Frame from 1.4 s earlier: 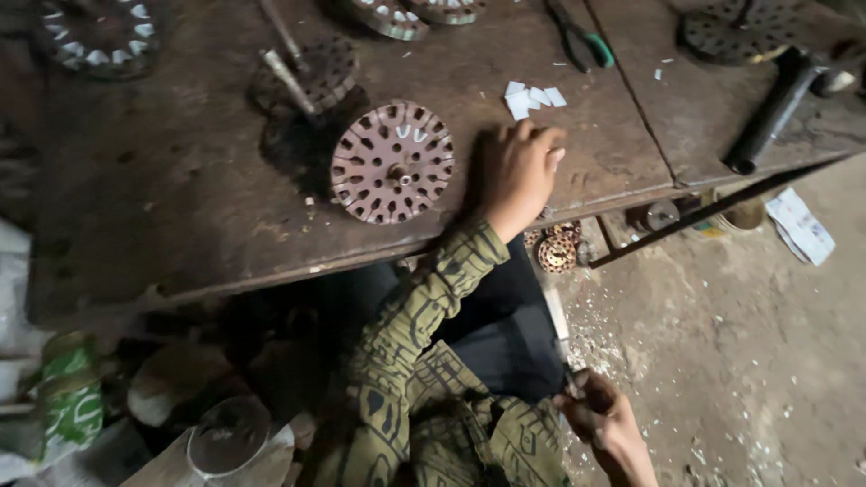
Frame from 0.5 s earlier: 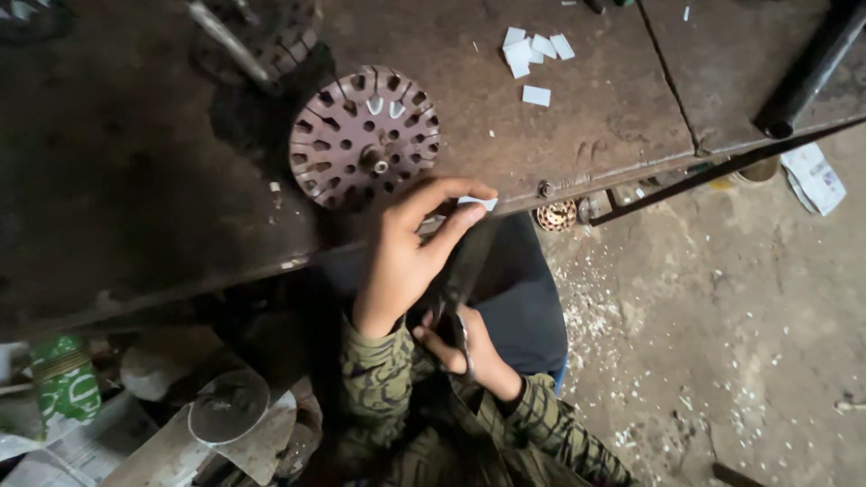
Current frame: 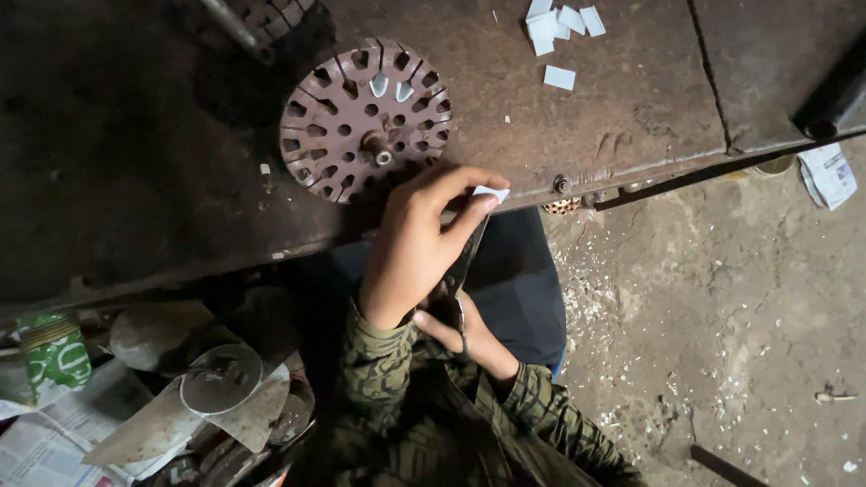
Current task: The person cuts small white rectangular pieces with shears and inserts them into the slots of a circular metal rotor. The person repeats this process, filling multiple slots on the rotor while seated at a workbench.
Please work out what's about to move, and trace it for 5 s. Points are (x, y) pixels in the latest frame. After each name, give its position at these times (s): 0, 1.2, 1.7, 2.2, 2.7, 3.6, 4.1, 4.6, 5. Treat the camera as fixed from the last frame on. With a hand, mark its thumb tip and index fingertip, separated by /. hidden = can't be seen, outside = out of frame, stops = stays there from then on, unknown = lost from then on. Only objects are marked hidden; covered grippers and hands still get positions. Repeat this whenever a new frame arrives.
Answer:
large metal shears: (457, 277) (461, 278) (466, 282) (464, 282) (460, 284) (468, 288) (470, 288) (470, 297) (464, 296)
right hand: (418, 316)/(421, 298) (426, 318)/(439, 310) (425, 308)/(423, 291) (422, 312)/(425, 284) (423, 307)/(423, 289) (427, 314)/(435, 286) (424, 313)/(428, 288) (434, 320)/(434, 304) (425, 317)/(429, 289)

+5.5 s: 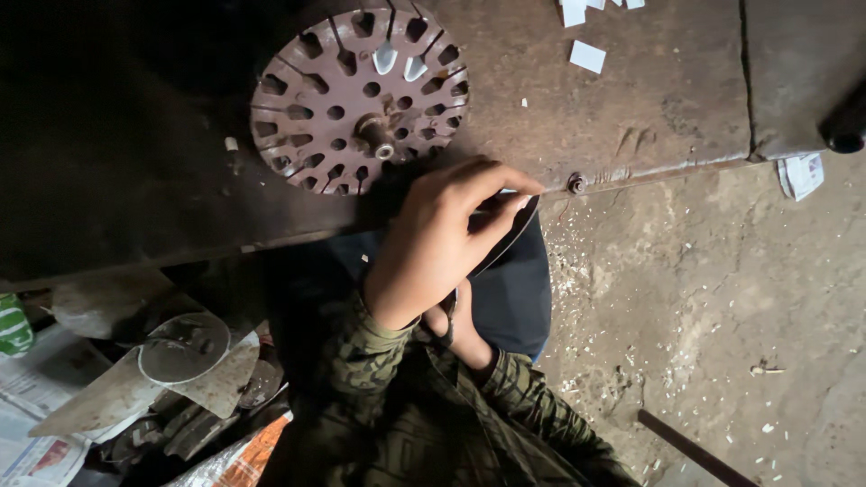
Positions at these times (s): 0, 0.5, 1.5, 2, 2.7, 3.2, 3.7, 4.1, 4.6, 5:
large metal shears: (463, 280) (460, 274) (459, 272) (457, 269) (464, 257) (449, 255) (444, 263) (447, 266) stops
small white rectangular piece: (520, 198) (515, 187) (517, 200) (527, 206) (550, 213) (534, 206) (519, 200) (508, 195) (494, 204) (498, 207)
left hand: (523, 200)/(529, 186) (515, 196)/(528, 176) (519, 208)/(527, 192) (529, 208)/(528, 196) (547, 224)/(514, 219) (529, 210)/(517, 206) (537, 208)/(538, 194) (503, 191)/(519, 180) (489, 197)/(503, 186) (488, 198)/(500, 184)
right hand: (418, 294)/(418, 276) (421, 288)/(421, 285) (413, 281)/(418, 266) (413, 283)/(417, 273) (418, 284)/(428, 281) (403, 299)/(413, 289) stops

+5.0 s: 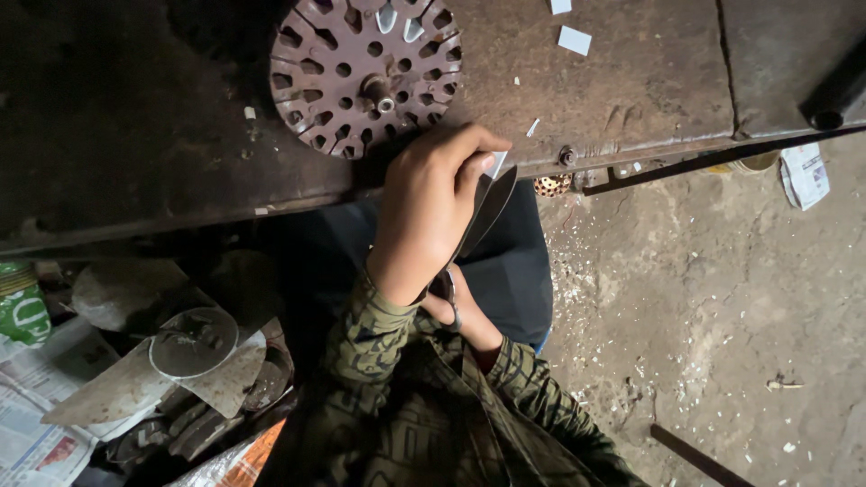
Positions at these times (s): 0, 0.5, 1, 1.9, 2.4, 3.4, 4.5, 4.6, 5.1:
small white rectangular piece: (495, 162) (491, 166) (490, 166) (489, 170) (492, 170) (490, 176) (508, 166) (514, 161) (525, 160)
left hand: (486, 155)/(496, 140) (481, 157)/(493, 142) (477, 159)/(494, 144) (478, 161)/(493, 150) (478, 164)/(496, 151) (475, 165)/(495, 153) (503, 168)/(521, 137) (507, 169)/(523, 134) (523, 167)/(530, 125)
right hand: (411, 293)/(412, 259) (415, 296)/(415, 283) (415, 286)/(416, 271) (417, 281)/(416, 272) (412, 285)/(423, 254) (418, 279)/(417, 266) (414, 277)/(421, 264) (418, 279)/(420, 244) (409, 291)/(409, 249)

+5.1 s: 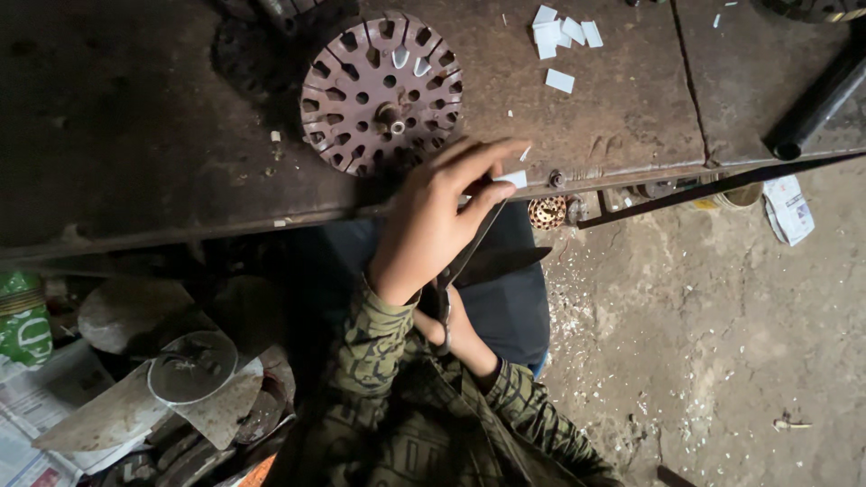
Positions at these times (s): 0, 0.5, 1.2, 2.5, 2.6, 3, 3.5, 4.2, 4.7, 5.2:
small white rectangular piece: (513, 180) (504, 181) (498, 176) (508, 185) (508, 183) (508, 183) (510, 184) (511, 190) (540, 196) (447, 192)
left hand: (511, 186)/(516, 149) (505, 175)/(498, 164) (493, 169)/(500, 159) (504, 177)/(509, 167) (505, 175)/(507, 167) (505, 176)/(507, 168) (508, 177)/(507, 170) (503, 184)/(505, 176) (524, 195)/(529, 181) (443, 187)/(439, 174)
right hand: (409, 311)/(408, 269) (414, 314)/(414, 272) (419, 316)/(424, 275) (410, 303)/(412, 293) (415, 310)/(420, 280) (415, 310)/(418, 277) (414, 313)/(417, 277) (424, 305)/(428, 292) (423, 312)/(433, 307) (433, 320)/(440, 319)

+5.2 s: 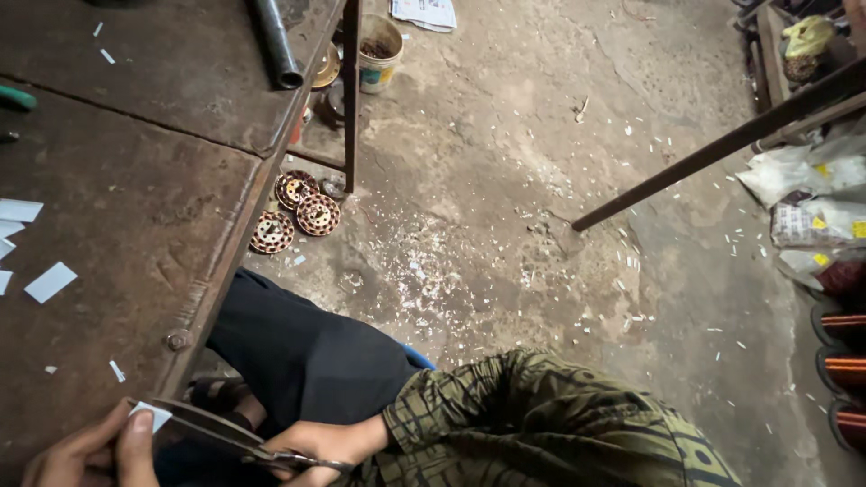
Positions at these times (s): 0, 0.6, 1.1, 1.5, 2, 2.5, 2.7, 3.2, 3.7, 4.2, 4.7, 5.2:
large metal shears: (244, 444) (245, 451) (266, 479) (267, 468) (266, 481) (271, 462) (265, 473) (265, 481) outside (269, 480) (282, 464) (274, 470)
small white rectangular piece: (152, 415) (145, 430) outside outside outside outside outside outside outside outside outside outside
left hand: (139, 423)/(121, 421) (127, 438)/(113, 437) outside outside outside outside outside outside outside outside stops
right hand: outside/(296, 474) outside/(296, 479) outside outside outside outside outside outside outside outside outside outside

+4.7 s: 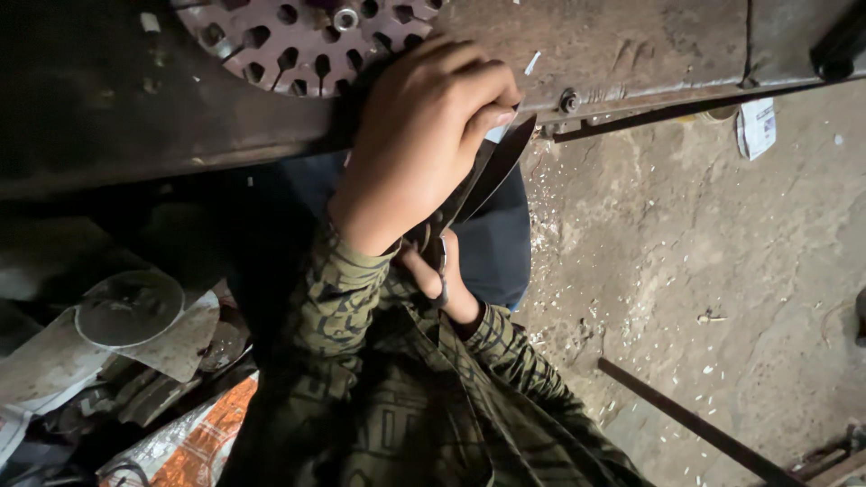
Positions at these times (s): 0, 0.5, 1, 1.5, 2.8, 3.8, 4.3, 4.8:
large metal shears: (444, 221) (445, 218) (440, 211) (449, 202) (451, 319) stops
small white rectangular piece: (498, 130) (496, 125) (515, 115) (537, 119) (704, 234) (721, 229) (693, 240) (704, 243)
left hand: (502, 103)/(501, 95) (506, 101)/(497, 98) (524, 94)/(519, 90) (518, 101)/(536, 90) (672, 260)/(685, 221) (683, 232)/(698, 210) (671, 247)/(684, 223) (676, 259)/(686, 237)
right hand: (402, 249)/(409, 240) (402, 246)/(405, 249) (386, 249)/(391, 244) (400, 228)/(422, 239) (705, 252)/(731, 237) (713, 245)/(754, 233) (690, 244)/(718, 236) (690, 259)/(714, 263)

